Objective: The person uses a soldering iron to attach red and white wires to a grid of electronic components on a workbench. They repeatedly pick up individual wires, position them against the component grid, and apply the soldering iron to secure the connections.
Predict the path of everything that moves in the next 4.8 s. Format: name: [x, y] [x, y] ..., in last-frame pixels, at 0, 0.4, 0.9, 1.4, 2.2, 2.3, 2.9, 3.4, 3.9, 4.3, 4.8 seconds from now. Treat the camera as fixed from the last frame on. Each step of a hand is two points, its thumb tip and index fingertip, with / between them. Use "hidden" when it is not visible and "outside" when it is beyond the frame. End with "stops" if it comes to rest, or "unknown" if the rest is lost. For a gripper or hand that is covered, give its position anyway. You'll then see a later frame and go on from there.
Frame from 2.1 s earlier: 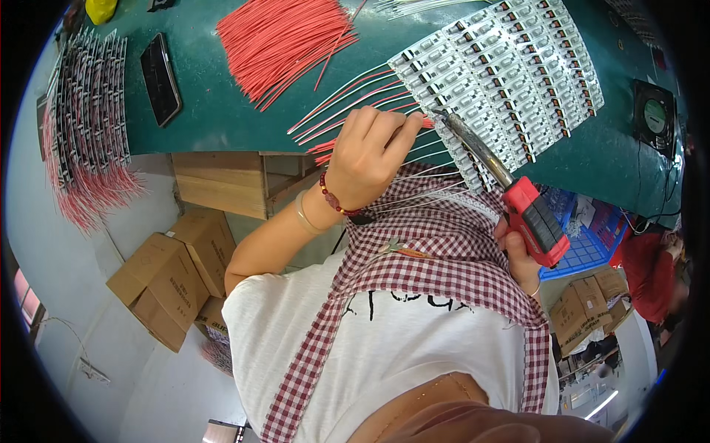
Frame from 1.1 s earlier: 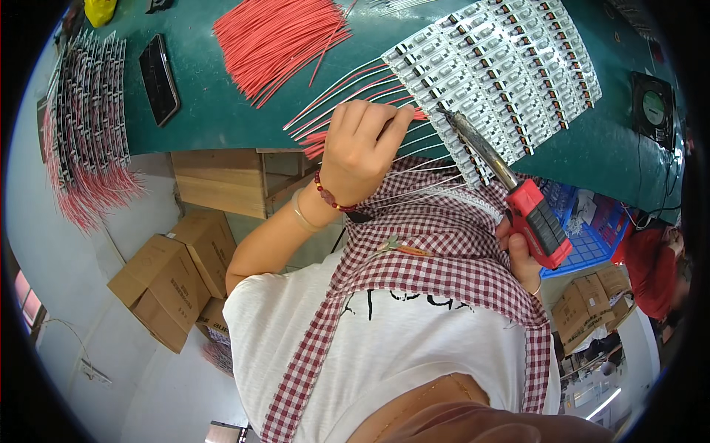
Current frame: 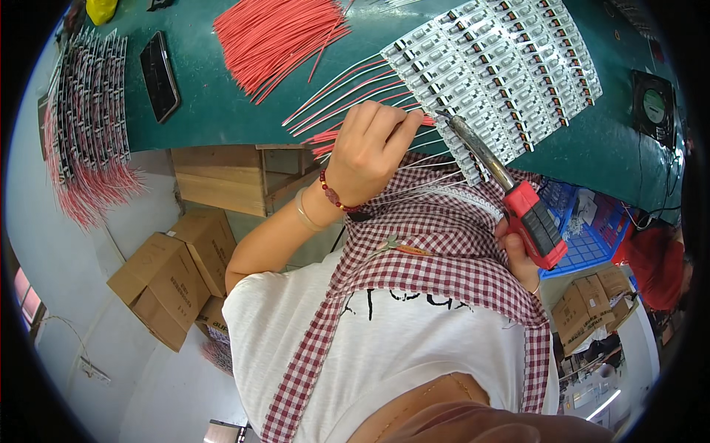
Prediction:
red soldering gun: [526, 210] [525, 215] [525, 215] [521, 212] [520, 210] [528, 214] [541, 218] [529, 218] [530, 217] [536, 222] [529, 222]
small bunch of red wires: [371, 133] [375, 142] [376, 141] [377, 141] [377, 141] [377, 141] [378, 146] [386, 152] [386, 151] [384, 147] [389, 158]
left hand: [394, 133]/[417, 112] [398, 144]/[424, 124] [399, 139]/[425, 122] [404, 137]/[425, 125] [403, 137]/[424, 122] [404, 137]/[424, 123] [402, 141]/[421, 128] [411, 149]/[431, 134] [410, 147]/[431, 133] [413, 144]/[430, 132] [414, 157]/[436, 142]
right hand: [500, 234]/[500, 221] [502, 240]/[500, 229] [501, 239]/[501, 229] [494, 234]/[499, 226] [496, 233]/[500, 221] [499, 239]/[502, 226] [515, 246]/[510, 230] [508, 241]/[504, 233] [503, 239]/[504, 233] [511, 247]/[507, 234] [506, 248]/[503, 238]

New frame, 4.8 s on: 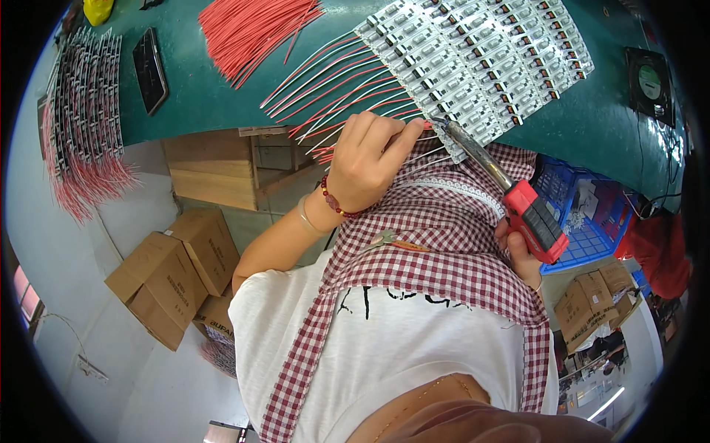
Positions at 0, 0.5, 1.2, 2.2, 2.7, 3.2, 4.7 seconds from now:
red soldering gun: [526, 208] [529, 212] [533, 209] [627, 220] [672, 189] [612, 151] [526, 168]
small bunch of red wires: [372, 140] [372, 141] [366, 136] [361, 133] [322, 129] [502, 191] [452, 188]
left hand: [398, 139]/[419, 122] [398, 139]/[421, 123] [394, 133]/[414, 117] [383, 128]/[402, 114] [277, 150]/[279, 141] [526, 204]/[531, 197] [479, 189]/[479, 181]
right hand: [501, 236]/[498, 226] [503, 238]/[501, 227] [507, 233]/[504, 220] [622, 239]/[609, 197] [669, 177]/[662, 168] [576, 206]/[573, 127] [487, 191]/[505, 168]

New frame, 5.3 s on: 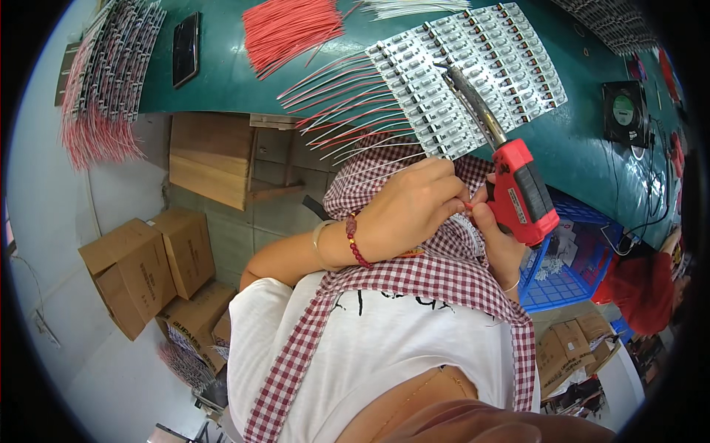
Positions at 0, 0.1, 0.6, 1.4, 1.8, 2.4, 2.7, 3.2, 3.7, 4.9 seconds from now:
red soldering gun: [517, 179] [518, 179] [515, 214] [503, 234] [499, 232] [498, 231] [514, 238] [510, 238] [502, 243] [501, 255]
small bunch of red wires: [438, 202] [437, 201] [371, 158] [372, 157] [372, 157] [372, 157] [371, 157] [371, 160] [376, 164] [382, 169]
left hand: [458, 204]/[459, 198] [456, 204]/[457, 198] [393, 156]/[409, 143] [400, 153]/[414, 142] [401, 153]/[415, 142] [401, 153]/[415, 142] [401, 154]/[415, 143] [398, 163]/[417, 148] [404, 166]/[420, 151] [410, 173]/[426, 162]
right hand: [471, 207]/[490, 173] [472, 210]/[487, 176] [490, 238]/[491, 222] [478, 250]/[482, 242] [479, 246]/[483, 240] [479, 243]/[484, 236] [481, 259]/[487, 248] [481, 261]/[482, 251] [477, 258]/[481, 254] [475, 268]/[480, 263]

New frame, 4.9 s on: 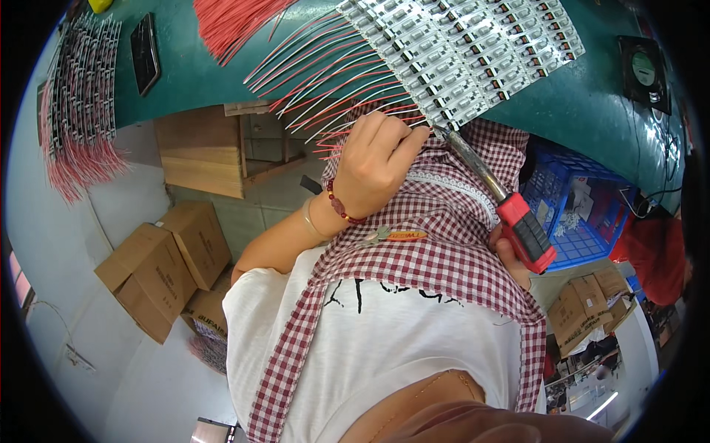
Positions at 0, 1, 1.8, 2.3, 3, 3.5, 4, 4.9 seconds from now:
red soldering gun: [518, 220] [526, 224] [522, 228] [524, 229] [549, 217] [529, 174] [510, 183] [524, 189]
small bunch of red wires: [374, 142] [371, 140] [380, 149] [379, 151] [367, 153] [336, 100] stops
left hand: [408, 143]/[425, 129] [408, 140]/[423, 129] [418, 155]/[427, 138] [412, 149]/[429, 138] [400, 149]/[402, 145] [374, 86]/[373, 84] [372, 99]/[388, 82] [376, 98]/[389, 83]
right hand: [490, 235]/[495, 230] [493, 243]/[498, 236] [490, 244]/[496, 241] [494, 245]/[498, 240] [525, 244]/[523, 199] [499, 202]/[493, 188] [479, 206]/[483, 194] [490, 207]/[493, 197]

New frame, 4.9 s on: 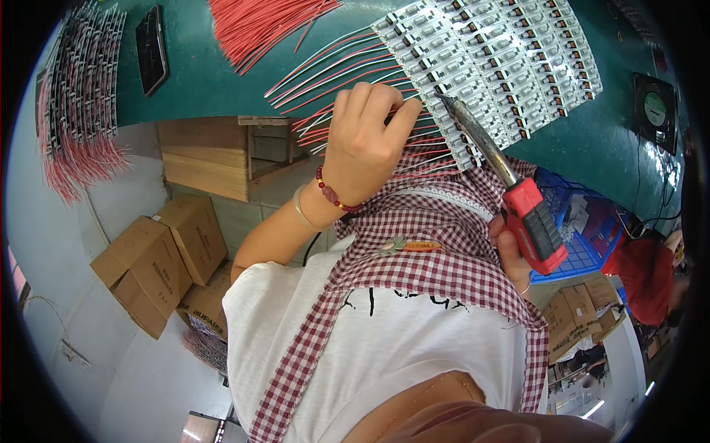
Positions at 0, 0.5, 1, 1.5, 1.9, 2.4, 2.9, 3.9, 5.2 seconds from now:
red soldering gun: [527, 209] [521, 190] [524, 190] [519, 191] [512, 192] [508, 194] [514, 196] [518, 197] [627, 213]
small bunch of red wires: [363, 119] [349, 105] [353, 107] [356, 112] [357, 112] [358, 113] [358, 112] [358, 112] hidden
single red wire: [315, 18] [315, 18] [315, 18] [315, 18] [315, 18] [315, 18] [315, 18] [315, 18] outside
left hand: [398, 115]/[414, 103] [390, 91]/[395, 86] [398, 92]/[402, 88] [395, 98]/[400, 93] [395, 96]/[403, 91] [395, 98]/[406, 90] [397, 98]/[407, 89] [397, 98]/[408, 88] outside
right hand: [494, 224]/[497, 214] [485, 215]/[498, 185] [488, 215]/[499, 186] [480, 220]/[486, 197] [479, 218]/[484, 201] [479, 220]/[484, 206] [480, 224]/[485, 206] [485, 220]/[490, 204] [613, 226]/[606, 198]

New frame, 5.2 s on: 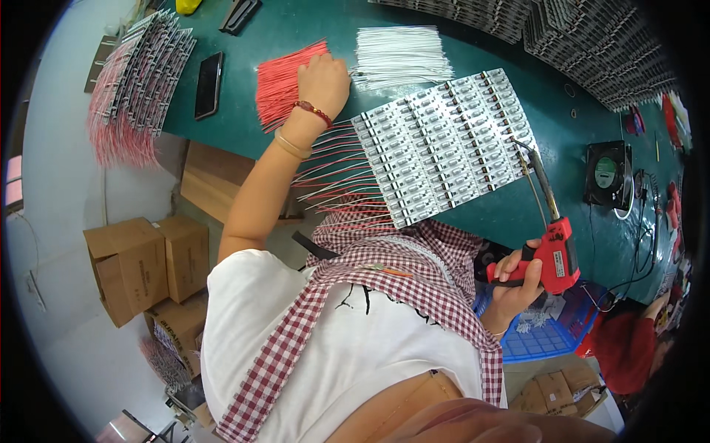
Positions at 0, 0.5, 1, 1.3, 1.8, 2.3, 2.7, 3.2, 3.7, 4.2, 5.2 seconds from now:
red soldering gun: [555, 247] [557, 251] [562, 256] [569, 258] [562, 250] [555, 239] [546, 232] [548, 235] [548, 221] [543, 181] [540, 213]
white component grid panel: [446, 144] [446, 144] [446, 144] [446, 144] [446, 144] [446, 144] [446, 144] [446, 144] [446, 144] [446, 133] [430, 159]
small bunch of white wires: hidden hidden hidden hidden [396, 57] [409, 29] [404, 40] [371, 27] [387, 114] [383, 201] [364, 175]
left hand: [346, 77]/[339, 75] [327, 79]/[324, 80] [417, 75]/[418, 63] [424, 65]/[420, 61] [416, 71]/[410, 70] [403, 37]/[407, 33] [409, 48]/[412, 49] [381, 26]/[387, 20] [387, 124]/[400, 126] [401, 220]/[407, 215] [379, 188]/[387, 186]
right hand: [540, 258]/[534, 239] [542, 263]/[535, 241] [544, 269]/[539, 245] [555, 272]/[546, 247] [547, 256]/[541, 241] [541, 247]/[533, 234] [532, 239]/[523, 227] [537, 240]/[525, 227] [540, 229]/[528, 212] [540, 190]/[525, 167] [538, 221]/[516, 204]

